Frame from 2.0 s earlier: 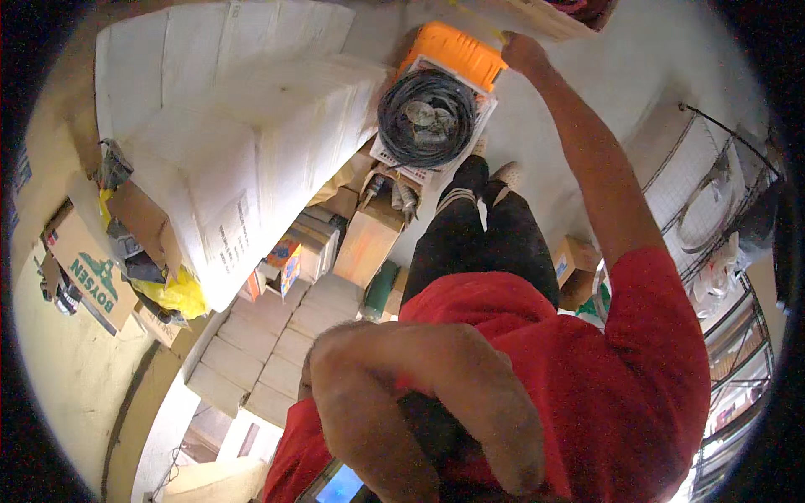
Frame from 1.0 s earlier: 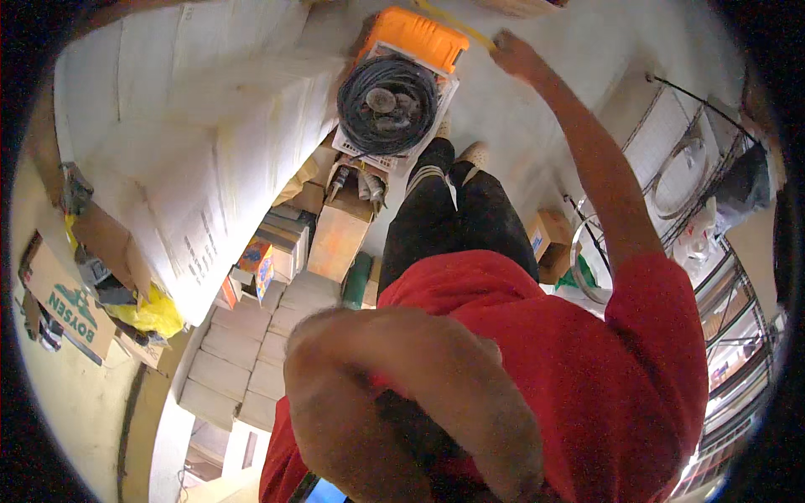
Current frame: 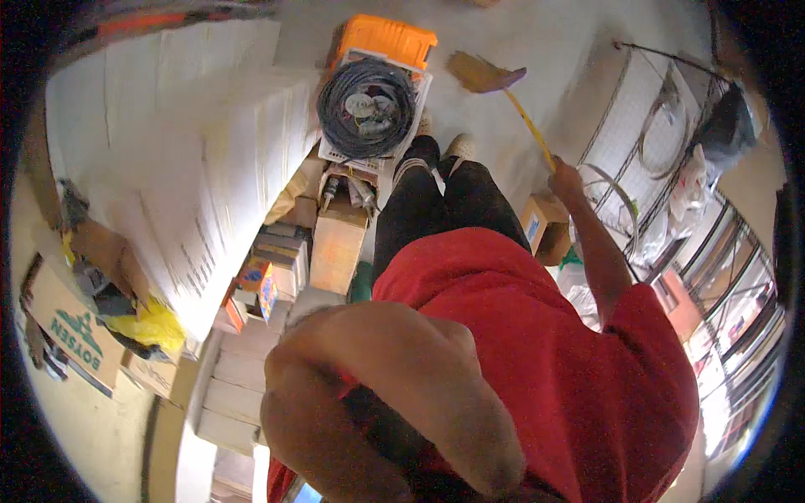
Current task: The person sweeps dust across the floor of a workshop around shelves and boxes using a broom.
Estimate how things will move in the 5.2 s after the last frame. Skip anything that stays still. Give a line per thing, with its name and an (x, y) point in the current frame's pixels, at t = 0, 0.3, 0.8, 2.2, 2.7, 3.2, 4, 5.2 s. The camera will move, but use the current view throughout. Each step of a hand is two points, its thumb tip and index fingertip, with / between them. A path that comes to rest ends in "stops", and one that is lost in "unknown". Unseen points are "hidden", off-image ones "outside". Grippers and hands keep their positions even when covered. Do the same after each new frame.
yellow-handled broom: (513, 101) (485, 90) (520, 175) (596, 108) (545, 22) (603, 133) outside outside
left hand: outside/(421, 497) (629, 501)/(631, 493) (658, 438)/(652, 438) unknown
right hand: (553, 175)/(554, 162) (510, 181)/(510, 178) (506, 225)/(502, 232) (589, 169)/(584, 175) (562, 69)/(562, 73) (598, 169)/(595, 177) (610, 27)/(606, 26) outside/(598, 5)

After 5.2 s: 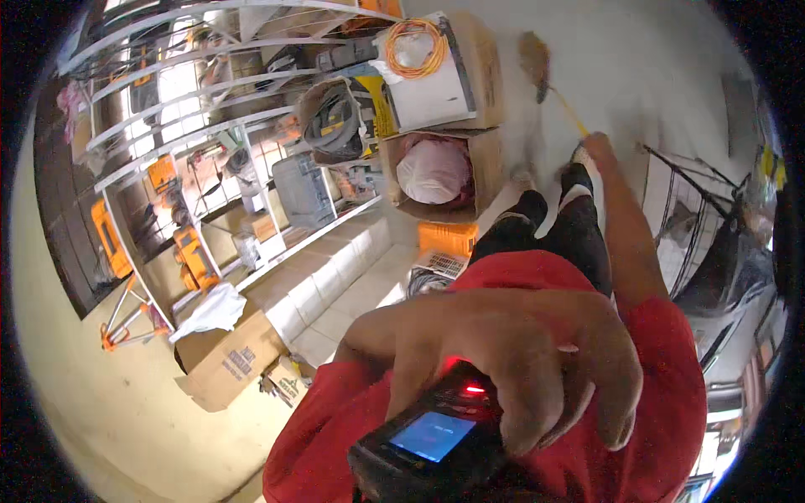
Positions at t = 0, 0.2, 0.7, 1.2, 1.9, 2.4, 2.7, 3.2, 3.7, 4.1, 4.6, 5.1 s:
yellow-handled broom: (557, 97) (624, 128) (559, 49) (605, 51) (619, 22) outside (657, 37) outside outside (646, 8) hidden outside
left hand: (373, 433)/(515, 453) (418, 458)/(626, 467) (410, 444)/(681, 420) unknown
right hand: (581, 139)/(587, 142) (643, 184)/(644, 187) (612, 112)/(616, 113) (636, 93)/(642, 102) (641, 94)/(642, 99) (569, 2)/(572, 7) (677, 100)/(677, 102) (665, 71)/(666, 79) outside/(557, 4) (679, 49)/(682, 57) (688, 27)/(691, 30) unknown

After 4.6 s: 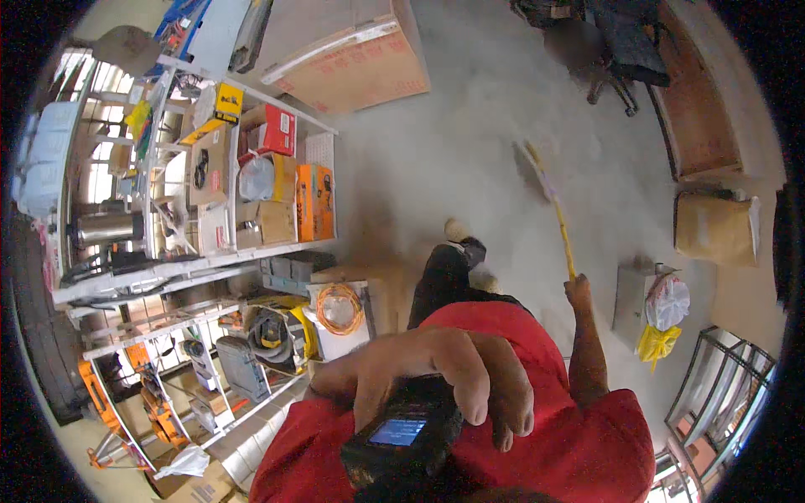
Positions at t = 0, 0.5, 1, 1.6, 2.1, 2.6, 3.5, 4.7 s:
yellow-handled broom: (556, 207) (451, 155) (358, 108) (379, 138) (340, 121) (375, 128) (399, 119) (410, 143)
left hand: (333, 363)/(418, 442) (225, 116)/(291, 73) (196, 117)/(228, 54) (214, 71)/(226, 52) (236, 60)/(243, 49) (232, 35)/(237, 26) outside outside
right hand: (568, 281)/(571, 280) (513, 193)/(506, 179) (407, 106)/(402, 102) (409, 114)/(408, 113) (358, 127)/(363, 124) (402, 89)/(400, 90) (439, 92)/(435, 91) (432, 119)/(429, 118)

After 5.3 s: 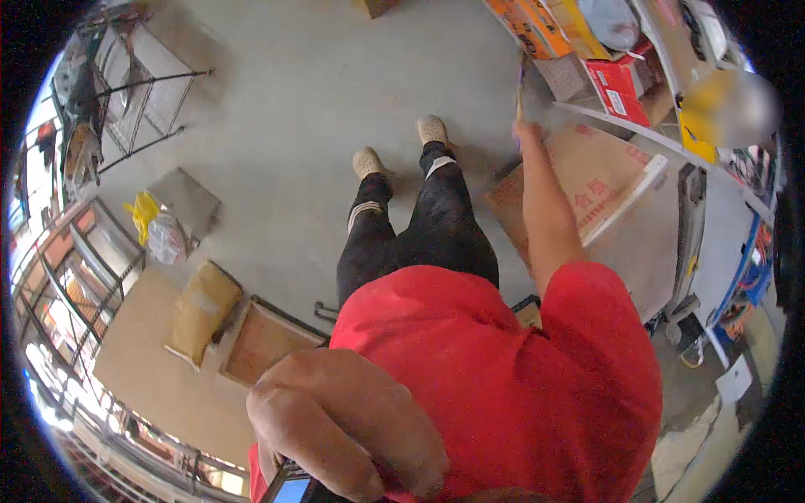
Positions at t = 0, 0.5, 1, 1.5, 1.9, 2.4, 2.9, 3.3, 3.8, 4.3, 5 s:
yellow-handled broom: (519, 96) (444, 54) (418, 70) (388, 60) (348, 64) (311, 110) (431, 75) (335, 128) (317, 128) (383, 167) (210, 182)
left hand: (334, 489)/(376, 482) (341, 494)/(404, 480) (281, 465)/(296, 457) (245, 453)/(283, 448) (258, 488)/(274, 482) (236, 474)/(244, 463) (209, 459)/(219, 459) (204, 460)/(213, 457) (199, 456)/(205, 454) (187, 438)/(188, 437) (164, 437)/(164, 434)
right hand: (509, 121)/(510, 126) (448, 91)/(454, 91) (479, 122)/(480, 109) (414, 91)/(421, 89) (417, 92)/(413, 82) (364, 116)/(368, 113) (470, 119)/(475, 112) (360, 154)/(369, 150) (366, 166)/(373, 158) (386, 184)/(392, 186) (245, 178)/(247, 177)

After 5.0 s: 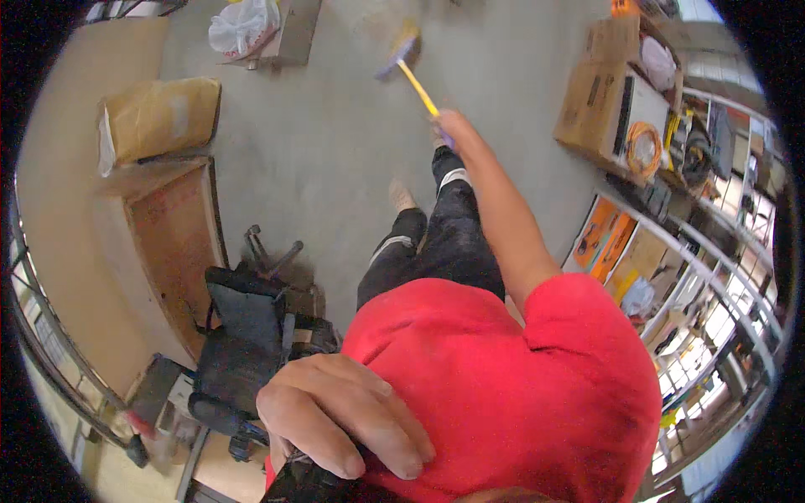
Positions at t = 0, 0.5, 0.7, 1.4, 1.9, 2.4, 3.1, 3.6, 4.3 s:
yellow-handled broom: (407, 72) (559, 98) (517, 56) (397, 25) (385, 136) outside (349, 108) (353, 64) (296, 227)
left hand: (296, 468)/(355, 471) outside/(733, 304) (43, 258)/(428, 65) (105, 365)/(136, 348) (180, 409)/(175, 412) (179, 428)/(194, 417) (199, 451)/(200, 417) (195, 470)/(163, 438) (233, 461)/(196, 429)
right hand: (433, 119)/(433, 119) (555, 125)/(558, 128) (492, 75)/(497, 78) (456, 60)/(454, 61) (426, 121)/(430, 121) (409, 11)/(413, 11) (385, 102)/(392, 106) (407, 86)/(413, 87) (318, 169)/(317, 164)

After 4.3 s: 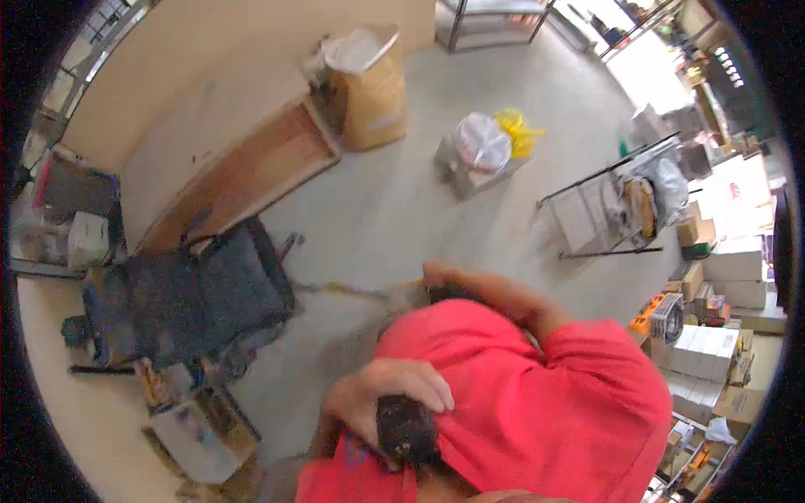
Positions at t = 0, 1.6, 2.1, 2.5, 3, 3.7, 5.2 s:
yellow-handled broom: (377, 294) (432, 94) (432, 55) (414, 63) (448, 74) (416, 85) (405, 55)
tan woven sack with white lining: (367, 88) (367, 88) (371, 94) (354, 109) (357, 126) (353, 154) (357, 110)
left hand: (389, 463)/(442, 412) (396, 43)/(387, 41) (367, 96)/(360, 102) (359, 105)/(355, 115) (366, 119)/(359, 125) (362, 162)/(357, 176) (381, 73)/(379, 76)
right hand: (439, 284)/(439, 280) (450, 90)/(447, 93) (477, 64)/(475, 68) (449, 75)/(451, 79) (473, 83)/(475, 85) (467, 83)/(473, 86) (436, 59)/(437, 61)

